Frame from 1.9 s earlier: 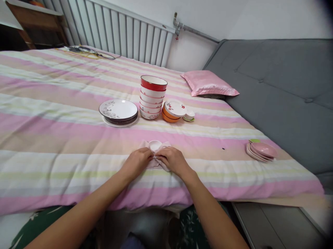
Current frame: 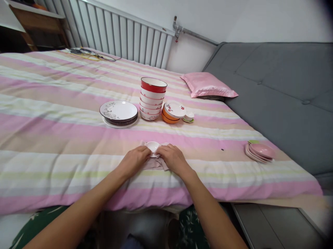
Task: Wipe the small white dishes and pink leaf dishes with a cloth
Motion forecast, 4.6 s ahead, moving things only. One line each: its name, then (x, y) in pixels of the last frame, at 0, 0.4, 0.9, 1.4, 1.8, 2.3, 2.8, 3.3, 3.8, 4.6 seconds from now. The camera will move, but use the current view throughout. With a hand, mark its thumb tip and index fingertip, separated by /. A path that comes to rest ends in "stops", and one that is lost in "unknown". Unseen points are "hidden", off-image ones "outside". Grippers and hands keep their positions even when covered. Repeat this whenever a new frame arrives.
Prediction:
right hand: (159, 156)/(156, 155) (157, 157)/(154, 156) (155, 159)/(152, 157) (158, 158)/(155, 157) (154, 159)/(153, 157) (155, 160)/(152, 158) (160, 157)/(155, 155) (156, 160)/(152, 157) (159, 157)/(154, 157) (152, 159)/(150, 157)

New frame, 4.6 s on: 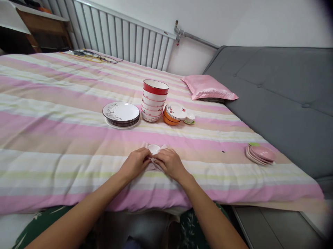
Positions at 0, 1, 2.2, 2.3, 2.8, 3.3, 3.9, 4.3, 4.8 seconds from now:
right hand: (155, 160)/(152, 158) (156, 160)/(153, 158) (156, 160)/(153, 159) (156, 160)/(153, 158) (161, 158)/(155, 155) (161, 163)/(153, 159) (157, 161)/(155, 161) (161, 157)/(155, 157) (153, 160)/(152, 158)

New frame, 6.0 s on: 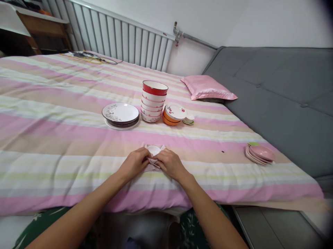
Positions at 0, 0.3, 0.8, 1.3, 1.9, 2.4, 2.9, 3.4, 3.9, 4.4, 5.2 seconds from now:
right hand: (156, 162)/(153, 160) (158, 162)/(154, 159) (162, 159)/(154, 155) (161, 162)/(156, 158) (161, 161)/(152, 155) (159, 162)/(153, 153) (161, 162)/(154, 160) stops

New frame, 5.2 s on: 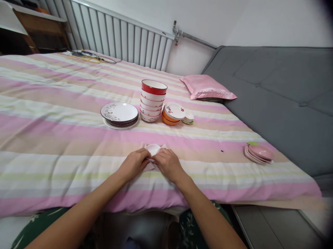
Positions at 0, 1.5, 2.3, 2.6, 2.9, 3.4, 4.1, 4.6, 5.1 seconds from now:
small white dish: (153, 149) (153, 151) (154, 152) (154, 152) (154, 152) stops
right hand: (153, 161)/(154, 160) (156, 160)/(155, 161) (161, 160)/(158, 159) (158, 161)/(156, 161) (158, 161)/(156, 161) (163, 160)/(159, 159) (159, 160)/(157, 162) (164, 161)/(160, 160) (158, 162)/(156, 162)

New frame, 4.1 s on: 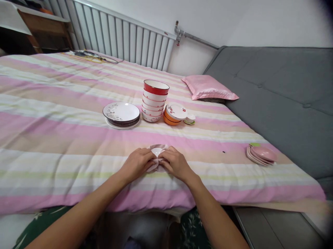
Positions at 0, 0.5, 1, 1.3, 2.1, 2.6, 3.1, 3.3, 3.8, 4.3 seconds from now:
pale pink cloth: (157, 164) (160, 165) (156, 164) (158, 164) (162, 166) stops
right hand: (161, 160)/(159, 161) (166, 161)/(162, 160) (160, 162)/(158, 162) (162, 162)/(161, 162) (163, 164)/(163, 160) (166, 164)/(162, 156) (162, 164)/(158, 163) (160, 164)/(156, 164) (168, 163)/(163, 163) (161, 164)/(157, 164)

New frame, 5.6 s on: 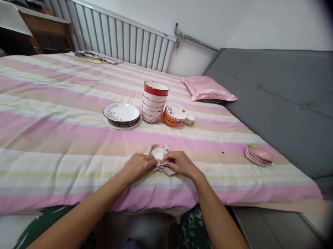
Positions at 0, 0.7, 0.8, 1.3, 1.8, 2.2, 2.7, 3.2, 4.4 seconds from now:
pale pink cloth: (163, 167) (163, 166) (164, 166) (165, 160) (158, 159) (160, 162) (166, 165) (150, 164) (134, 151)
left hand: (156, 166)/(156, 167) (155, 165)/(155, 165) (155, 165)/(155, 165) (156, 165)/(154, 166) (156, 166)/(156, 164) (157, 166)/(158, 164) (156, 164)/(157, 164) (138, 152)/(141, 153) (154, 156)/(155, 149)
right hand: (168, 164)/(162, 164) (168, 162)/(161, 163) (170, 161)/(162, 161) (171, 147)/(167, 144) (159, 157)/(155, 156) (160, 158)/(162, 162) (172, 150)/(175, 158) (170, 154)/(168, 156) (163, 152)/(164, 155)

